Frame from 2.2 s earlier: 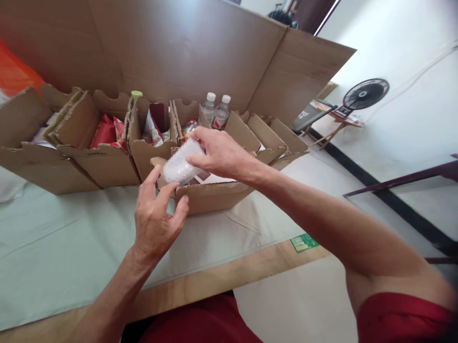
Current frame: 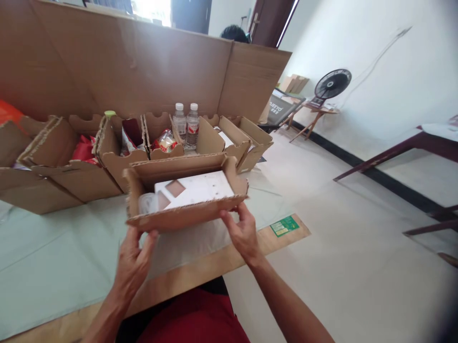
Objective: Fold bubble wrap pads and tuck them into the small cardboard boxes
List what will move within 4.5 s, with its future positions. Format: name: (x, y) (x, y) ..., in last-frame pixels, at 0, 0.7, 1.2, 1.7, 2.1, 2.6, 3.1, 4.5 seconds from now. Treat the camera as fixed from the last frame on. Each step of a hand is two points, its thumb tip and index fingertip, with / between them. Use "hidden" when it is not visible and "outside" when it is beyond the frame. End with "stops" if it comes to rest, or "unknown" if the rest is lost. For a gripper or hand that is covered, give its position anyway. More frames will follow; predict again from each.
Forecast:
bubble wrap pad: (148, 203) (96, 207) (202, 211) (205, 200) hidden hidden hidden hidden
small cardboard box with white carton: (188, 196) (143, 193) (205, 191) (202, 182) (204, 161) (194, 148) stops
small cardboard box with red cracker pack: (163, 137) (163, 137) (163, 137) (163, 137) (163, 137) (163, 137) (163, 137) (204, 206)
left hand: (150, 228)/(148, 215) (122, 245)/(110, 225) (210, 257)/(197, 227) (220, 251)/(208, 220) (227, 213)/(215, 187) (212, 199)/(208, 181) (167, 235)/(173, 227) (173, 236)/(157, 214)
right hand: (216, 206)/(217, 199) (201, 207)/(203, 190) (233, 178)/(230, 166) (226, 169)/(213, 165) (238, 173)/(227, 175) (227, 178)/(220, 179) (200, 155)/(198, 150) (244, 248)/(246, 217)

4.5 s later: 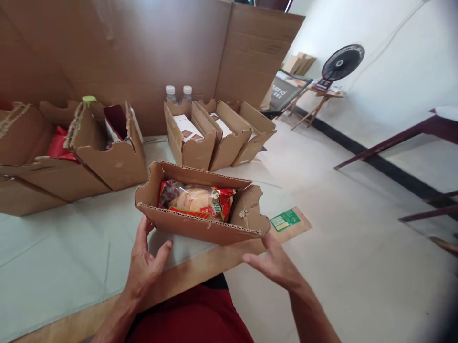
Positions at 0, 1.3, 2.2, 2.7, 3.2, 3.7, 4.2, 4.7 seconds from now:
small cardboard box with red cracker pack: (199, 205) (155, 205) (161, 210) (189, 177) (200, 174) (204, 168) stops
left hand: (166, 237)/(148, 213) (133, 242)/(118, 234) (145, 248)/(132, 233) (167, 214)/(153, 197) (178, 215)/(168, 198) (175, 214)/(161, 193) (167, 274)/(161, 246) unknown
right hand: (242, 249)/(245, 215) (186, 151)/(186, 141) (219, 205)/(205, 202) (236, 185)/(221, 187) (241, 191)/(229, 186) (231, 200)/(233, 193) (127, 203)/(128, 202) (97, 191)/(102, 191)

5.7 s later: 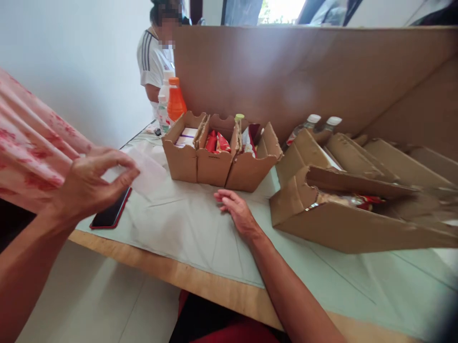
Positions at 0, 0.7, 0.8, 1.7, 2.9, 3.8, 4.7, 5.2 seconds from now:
bubble wrap pad: (142, 172) (260, 261) (263, 263) (254, 267) (263, 277) (248, 244) (252, 255) (253, 264)
left hand: (138, 167)/(136, 166) (241, 275)/(247, 277) (244, 298)/(252, 291) (234, 247)/(235, 234) (229, 251)/(224, 254) (246, 270)/(244, 250) (243, 271)/(244, 258) (242, 273)/(249, 258)
right hand: (223, 197)/(219, 192) (323, 283)/(314, 281) (356, 312)/(341, 304) (316, 286)/(317, 265) (324, 301)/(315, 283) (296, 295)/(283, 273) (278, 287)/(272, 275) (272, 286)/(264, 274)

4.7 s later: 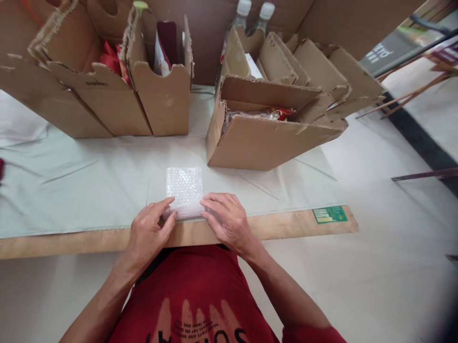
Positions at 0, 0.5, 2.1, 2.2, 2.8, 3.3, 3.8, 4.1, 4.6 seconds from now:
small cardboard box with red cracker pack: (266, 126) (266, 126) (266, 126) (266, 126) (267, 133) (275, 127) (248, 144) (261, 105) (198, 170)
bubble wrap pad: (185, 193) (186, 200) (245, 234) (257, 233) (301, 140) (302, 134) (288, 154) (269, 169) (236, 193)
left hand: (173, 210)/(174, 199) (170, 212)/(175, 197) (231, 163)/(244, 121) (241, 142)/(257, 101) (239, 158)/(252, 152) (226, 158)/(203, 106) (214, 171)/(199, 156) (211, 166)/(190, 141) (160, 192)/(150, 181)
right hand: (202, 212)/(196, 205) (199, 213)/(193, 206) (257, 232)/(251, 225) (273, 230)/(265, 222) (317, 134)/(303, 140) (370, 140)/(365, 128) (282, 167)/(281, 162) (306, 155)/(304, 146) (253, 223)/(257, 185)

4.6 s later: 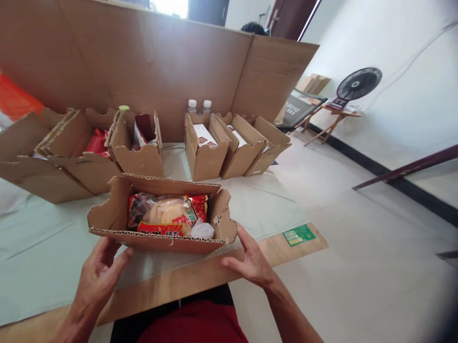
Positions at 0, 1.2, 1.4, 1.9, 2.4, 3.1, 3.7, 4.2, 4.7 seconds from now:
small cardboard box with red cracker pack: (165, 216) (189, 172) (182, 155) (177, 141) stops
bubble wrap pad: (202, 231) (185, 193) hidden hidden hidden hidden hidden hidden hidden
small cardboard box with maroon and white pouch: (138, 145) (138, 145) (138, 145) (138, 145) (134, 145) (160, 203) (177, 213) (170, 208) (170, 207)
left hand: (132, 243)/(124, 233) (172, 207)/(170, 195) (157, 199)/(150, 191) (159, 203)/(153, 196) (148, 200)/(147, 197) (102, 211)/(103, 204) (128, 219)/(132, 226) (131, 229)/(127, 234) unknown
right hand: (217, 258)/(219, 220) (199, 203)/(206, 206) (188, 190)/(191, 197) (178, 190)/(174, 178) (145, 160)/(139, 143) (210, 215)/(201, 214) unknown

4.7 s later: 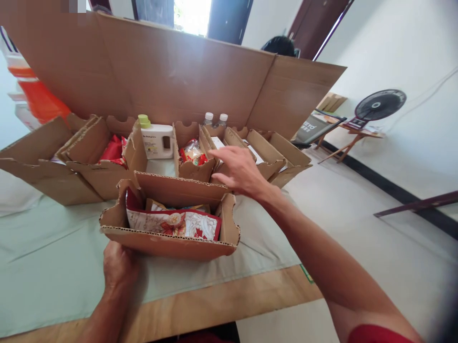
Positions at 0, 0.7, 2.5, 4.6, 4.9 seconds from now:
small cardboard box with maroon and white pouch: (178, 223) (178, 221) (207, 195) (219, 185) (219, 185)
bubble wrap pad: hidden hidden hidden outside (117, 244)
right hand: (215, 175)/(208, 158) (193, 167)/(193, 164) (251, 222)/(241, 215) (122, 284)/(112, 282) (144, 263)/(141, 249)

